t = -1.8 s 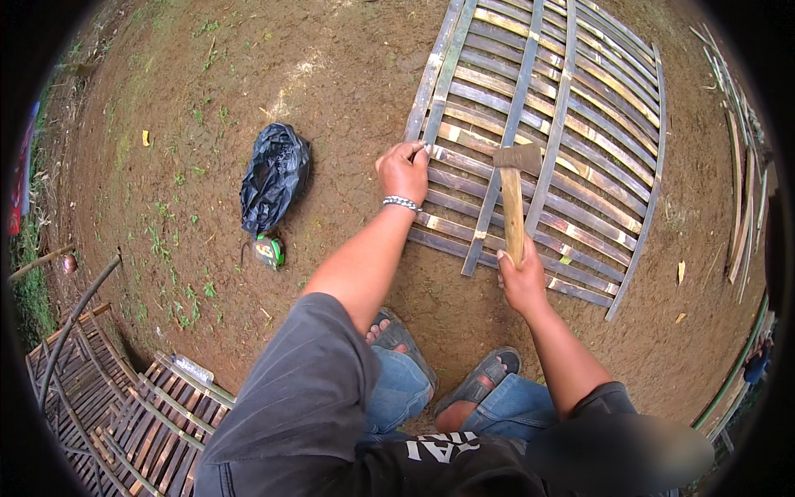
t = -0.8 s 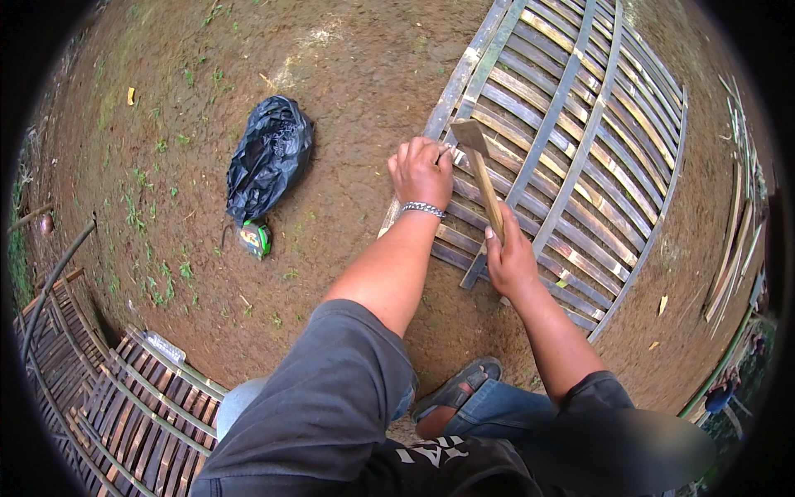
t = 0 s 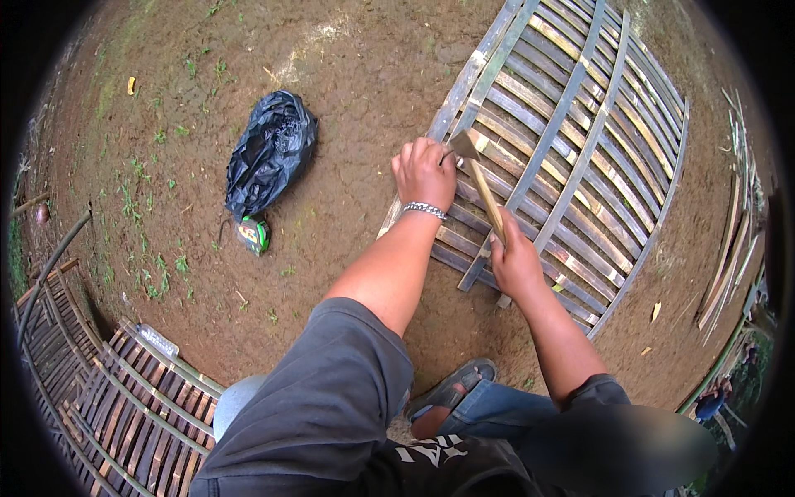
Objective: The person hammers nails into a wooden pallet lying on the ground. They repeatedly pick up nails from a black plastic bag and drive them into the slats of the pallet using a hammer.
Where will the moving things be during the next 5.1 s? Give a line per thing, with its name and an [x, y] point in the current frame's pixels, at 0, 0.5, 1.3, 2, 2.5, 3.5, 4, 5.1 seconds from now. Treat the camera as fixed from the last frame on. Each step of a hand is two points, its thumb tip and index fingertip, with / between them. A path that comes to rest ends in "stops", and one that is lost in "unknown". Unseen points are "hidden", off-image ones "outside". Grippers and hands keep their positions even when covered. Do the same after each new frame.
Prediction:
wooden-handled hatchet used as a hammer: [482, 186] [498, 179] [511, 167] [525, 185] [481, 176] [604, 222] [551, 269] [450, 162]
left hand: [450, 157]/[447, 155] [449, 169]/[443, 147] [443, 205]/[438, 169] [443, 206]/[439, 168] unknown
right hand: [496, 238]/[503, 206] [500, 236]/[511, 202] [505, 231]/[518, 196] [500, 228]/[512, 197] [495, 228]/[499, 197] [595, 275]/[610, 247] [538, 321]/[554, 298] [428, 237]/[450, 197]

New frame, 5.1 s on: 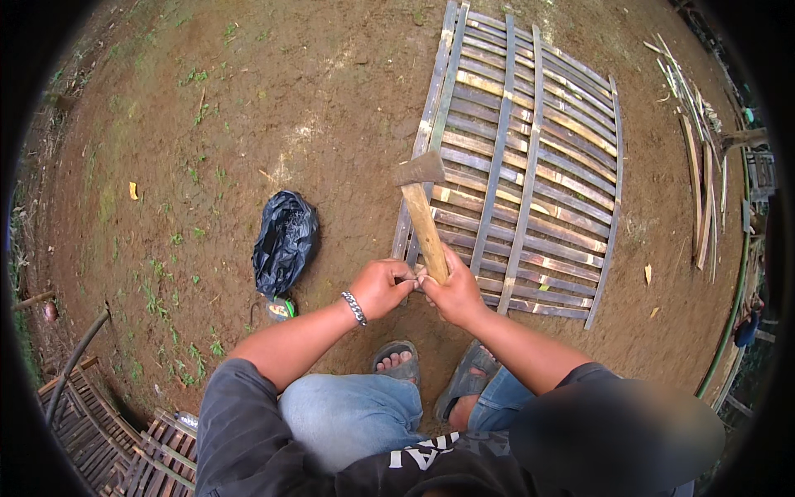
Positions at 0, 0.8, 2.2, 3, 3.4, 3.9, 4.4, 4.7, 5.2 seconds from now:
wooden-handled hatchet used as a hammer: [422, 217] [467, 219] [459, 214] [462, 212] [461, 208] [462, 206] [459, 210] [461, 207] [466, 200]
small metal nail: [412, 278] [415, 271] [427, 192] [428, 191] [427, 191] [427, 195] [426, 193] [428, 193] hidden
left hand: [413, 284]/[409, 283] [418, 275]/[412, 274] [427, 195]/[423, 192] [427, 196]/[424, 192] [426, 197]/[423, 194] [426, 199]/[422, 195] [425, 198]/[423, 195] [426, 198]/[423, 195] [429, 238]/[419, 209]
right hand: [421, 278]/[430, 244] [452, 268]/[463, 238] [470, 253]/[473, 227] [477, 252]/[476, 225] [474, 246]/[474, 219] [478, 245]/[478, 219] [479, 248]/[479, 222] [481, 246]/[480, 220] [485, 240]/[484, 210]

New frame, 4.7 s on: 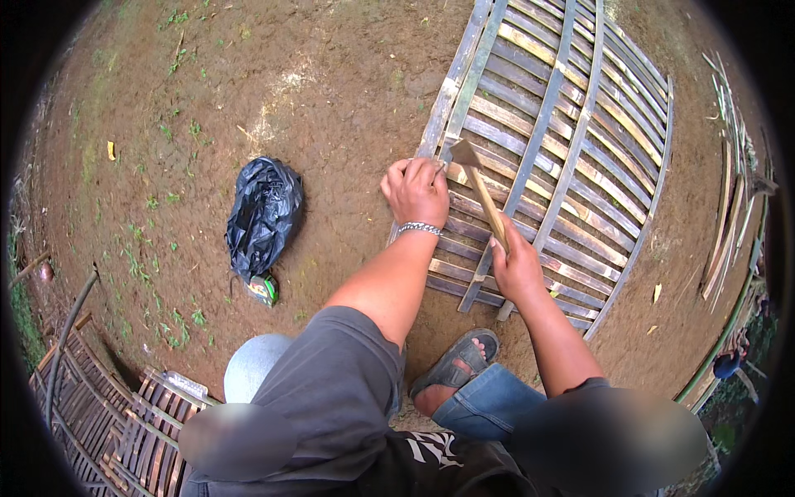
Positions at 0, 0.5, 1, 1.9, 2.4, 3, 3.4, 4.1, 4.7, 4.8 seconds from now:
wooden-handled hatchet used as a hammer: [481, 191] [490, 191] [515, 173] [481, 191] [549, 206] [504, 198] [520, 213] [500, 257] [498, 251] [498, 249]
small metal nail: hidden hidden hidden hidden hidden hidden hidden hidden [366, 170] [404, 176]
left hand: [440, 172]/[437, 168] [436, 219]/[429, 183] [436, 219]/[431, 184] [434, 216]/[434, 187] [435, 214]/[435, 185] [434, 214]/[436, 185] [370, 223]/[370, 203] [272, 209]/[269, 204] [370, 179]/[367, 162] [407, 182]/[406, 170]
right hand: [496, 243]/[501, 212] [504, 244]/[510, 208] [509, 236]/[519, 205] [496, 236]/[503, 206] [505, 236]/[517, 208] [489, 233]/[498, 203] [513, 258]/[527, 229] [492, 306]/[509, 281] [490, 299]/[506, 272] [489, 298]/[505, 271]

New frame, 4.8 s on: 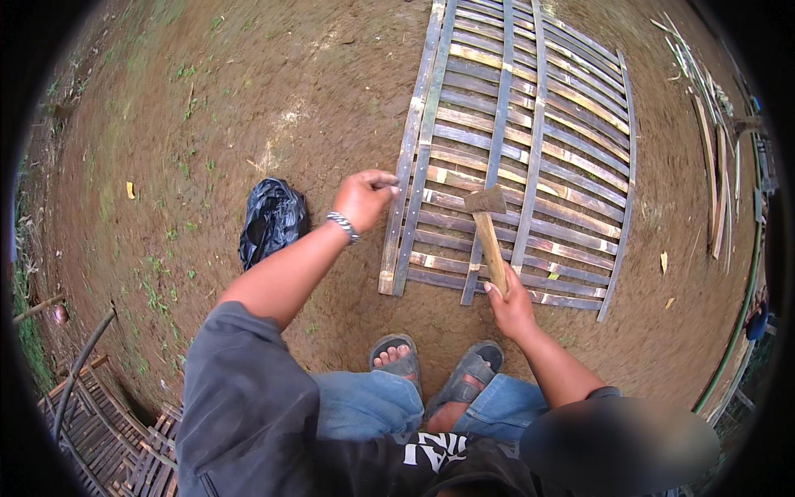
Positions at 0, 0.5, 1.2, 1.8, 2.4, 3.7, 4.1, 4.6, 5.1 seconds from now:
wooden-handled hatchet used as a hammer: [489, 240] [493, 253] [482, 259] [471, 200] [459, 164] [458, 167] [466, 156] [454, 170] [496, 162]
small metal nail: [393, 186] [421, 183] [424, 148] [424, 149] [426, 151] [426, 150] hidden hidden hidden
left hand: [396, 190]/[394, 181] [424, 182]/[421, 175] [425, 149]/[421, 149] [425, 153]/[422, 150] [426, 154]/[423, 153] [426, 157]/[424, 154] [428, 190]/[424, 169] [429, 196]/[427, 171] [431, 198]/[427, 174]
right hand: [489, 287]/[500, 260] [486, 300]/[499, 277] [478, 302]/[493, 276] [478, 247]/[485, 218] [475, 209]/[477, 177] [477, 212]/[478, 181] [478, 206]/[479, 172] [479, 209]/[477, 177] [486, 205]/[498, 183]

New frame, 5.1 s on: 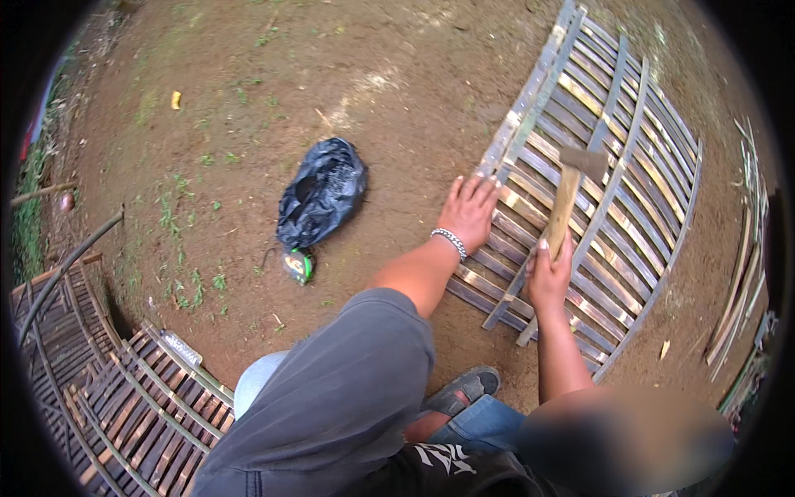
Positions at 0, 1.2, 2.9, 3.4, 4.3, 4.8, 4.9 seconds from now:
wooden-handled hatchet used as a hammer: [563, 204] [543, 240] [528, 246] [529, 194] [526, 190] [524, 193] [531, 191]
left hand: [487, 213]/[492, 188] [325, 182]/[321, 177] [492, 160]/[489, 157] [496, 164]/[493, 161] stops
right hand: [539, 242]/[556, 224] [521, 286]/[540, 263] [512, 295]/[531, 270] [525, 245]/[538, 216] [529, 241]/[540, 210] stops

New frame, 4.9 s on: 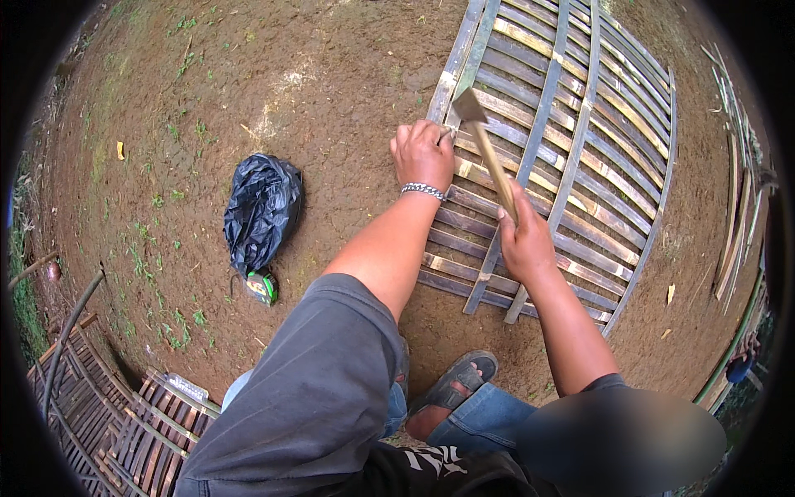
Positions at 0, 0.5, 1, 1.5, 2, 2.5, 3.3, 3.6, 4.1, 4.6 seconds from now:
wooden-handled hatchet used as a hammer: [488, 154] [480, 159] [503, 150] [491, 154] [481, 165] [504, 149] [495, 161] [530, 169] [510, 157] [490, 168]
left hand: [447, 133]/[444, 133] [447, 134]/[443, 134] [446, 134]/[445, 134] [447, 135]/[445, 133] [460, 199]/[444, 156] [462, 206]/[441, 157] [462, 207]/[443, 158] unknown

